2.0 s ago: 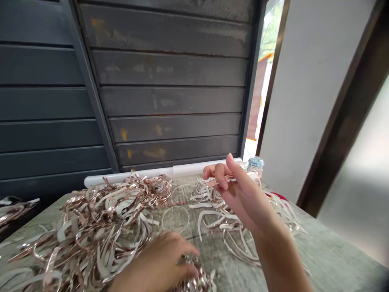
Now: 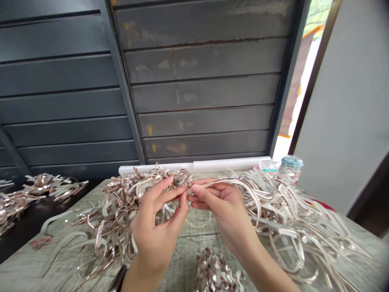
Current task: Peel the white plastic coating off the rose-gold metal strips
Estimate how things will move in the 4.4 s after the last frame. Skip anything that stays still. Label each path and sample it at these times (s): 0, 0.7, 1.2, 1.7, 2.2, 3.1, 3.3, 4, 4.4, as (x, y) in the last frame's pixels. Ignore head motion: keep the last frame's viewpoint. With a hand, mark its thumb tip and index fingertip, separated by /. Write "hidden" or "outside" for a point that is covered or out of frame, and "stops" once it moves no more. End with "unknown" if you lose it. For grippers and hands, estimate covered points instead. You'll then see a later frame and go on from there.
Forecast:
white-coated rose-gold strip: (236, 182) (234, 184) (240, 184) (243, 186) (239, 182) (250, 184) (252, 182) (240, 179) (199, 221)
left hand: (182, 196)/(169, 180) (182, 196)/(176, 175) (183, 198)/(186, 201) (182, 199)/(188, 204) (184, 200)/(189, 204) (194, 203)/(195, 208) (196, 211)/(196, 216) (186, 200)/(191, 200) (193, 192)/(194, 202)
right hand: (191, 185)/(190, 186) (189, 185)/(186, 187) (189, 193)/(187, 195) (190, 196)/(188, 199) (189, 192)/(191, 193) (194, 192)/(193, 198) (196, 194)/(196, 197) (198, 189)/(191, 186) (195, 185)/(190, 188)

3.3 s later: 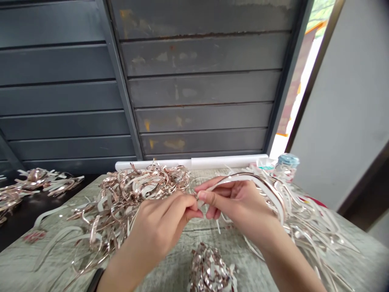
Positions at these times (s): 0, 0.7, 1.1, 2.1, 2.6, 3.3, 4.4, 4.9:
white-coated rose-gold strip: (249, 177) (237, 174) (195, 216) (189, 164) (188, 170) (188, 162) (200, 186) (198, 199)
white plastic coating piece: hidden hidden hidden hidden hidden (205, 198) (193, 214) (195, 231)
left hand: (192, 205)/(192, 211) (183, 195)/(188, 195) (189, 187)/(190, 197) (197, 192)/(199, 202) (194, 198)/(196, 211) (202, 208)/(204, 223) (195, 222)/(188, 244) (194, 246)/(188, 264)
right hand: (193, 189)/(193, 192) (195, 184)/(188, 181) (192, 179)/(187, 183) (196, 172)/(180, 171) (195, 182)/(174, 169) (208, 173)/(184, 165) (218, 160)/(194, 160) (224, 167)/(181, 157)

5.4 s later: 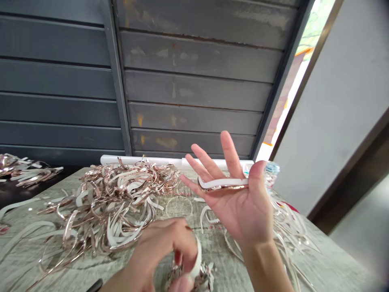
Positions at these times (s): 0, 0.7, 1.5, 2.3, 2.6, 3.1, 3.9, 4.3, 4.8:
white-coated rose-gold strip: (224, 183) (241, 179) hidden hidden hidden hidden hidden hidden hidden
white-coated rose-gold strip: hidden hidden hidden hidden (140, 191) (160, 207) (191, 260) (201, 274) (202, 277)
right hand: (264, 151)/(218, 132) (241, 174)/(244, 172) (235, 159)/(231, 159) unknown

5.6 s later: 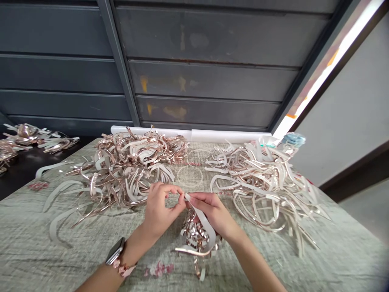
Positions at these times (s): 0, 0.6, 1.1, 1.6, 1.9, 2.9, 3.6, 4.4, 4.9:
white-coated rose-gold strip: (210, 230) (208, 234) (177, 180) (199, 196) (205, 197) (196, 193) (202, 203) (210, 193) (214, 193)
white plastic coating piece: hidden hidden hidden hidden hidden (194, 215) (185, 210) (183, 204) (199, 198)
left hand: (179, 192)/(175, 194) (183, 194)/(177, 206) (166, 189)/(170, 198) (181, 204)/(185, 215) (183, 217)/(187, 226) (184, 214)/(188, 224) (169, 209)/(175, 218) (162, 205)/(168, 215) (178, 201)/(179, 193)
right hand: (188, 198)/(180, 200) (185, 201)/(178, 210) (184, 207)/(182, 181) (189, 202)/(176, 191) (187, 227)/(173, 195) (201, 194)/(176, 195) (206, 183)/(187, 178) (219, 176)/(204, 167) (227, 177)/(205, 167)

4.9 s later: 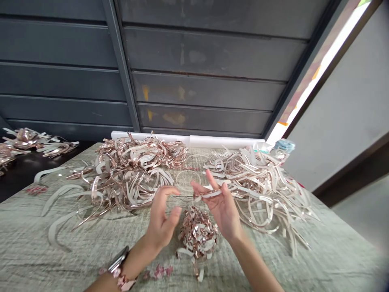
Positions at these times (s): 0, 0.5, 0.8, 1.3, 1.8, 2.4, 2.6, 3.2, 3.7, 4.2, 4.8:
white-coated rose-gold strip: (211, 195) (212, 210) (209, 202) (206, 199) (202, 202) (214, 191) (220, 189) (209, 206) (204, 201) (201, 204) (204, 202)
left hand: (178, 202)/(179, 194) (192, 209)/(193, 216) (192, 207)/(191, 214) (189, 205)/(189, 209) (185, 197)/(184, 201) (182, 193)/(183, 185) (182, 194)/(183, 184) (201, 214)/(194, 208) (196, 206)/(194, 209) (194, 206)/(197, 203) (189, 204)/(200, 200)
right hand: (223, 180)/(203, 170) (199, 210)/(186, 183) (200, 195)/(183, 186) (199, 193)/(187, 187) (204, 188)/(183, 191) (227, 174)/(209, 166) (233, 173)/(220, 162) (223, 183)/(199, 177) (200, 195)/(185, 184) (207, 187)/(185, 183) (213, 180)/(192, 174)

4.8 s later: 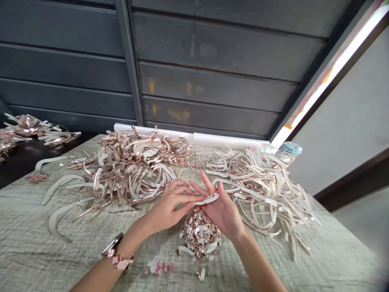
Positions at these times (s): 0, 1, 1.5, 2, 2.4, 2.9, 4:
white-coated rose-gold strip: (209, 200) (226, 188) (216, 190) (214, 194) (220, 195) (226, 206) (224, 225)
left hand: (193, 201)/(205, 197) (212, 231)/(226, 225) (197, 205)/(199, 189) (189, 200)/(199, 198) (188, 192)/(189, 191) (187, 196)/(189, 195) (184, 196)/(177, 207)
right hand: (220, 178)/(198, 171) (239, 171)/(228, 165) (218, 187)/(214, 178) (198, 196)/(197, 186) (202, 191)/(201, 188) (198, 195)/(197, 189) (194, 200)/(193, 182)

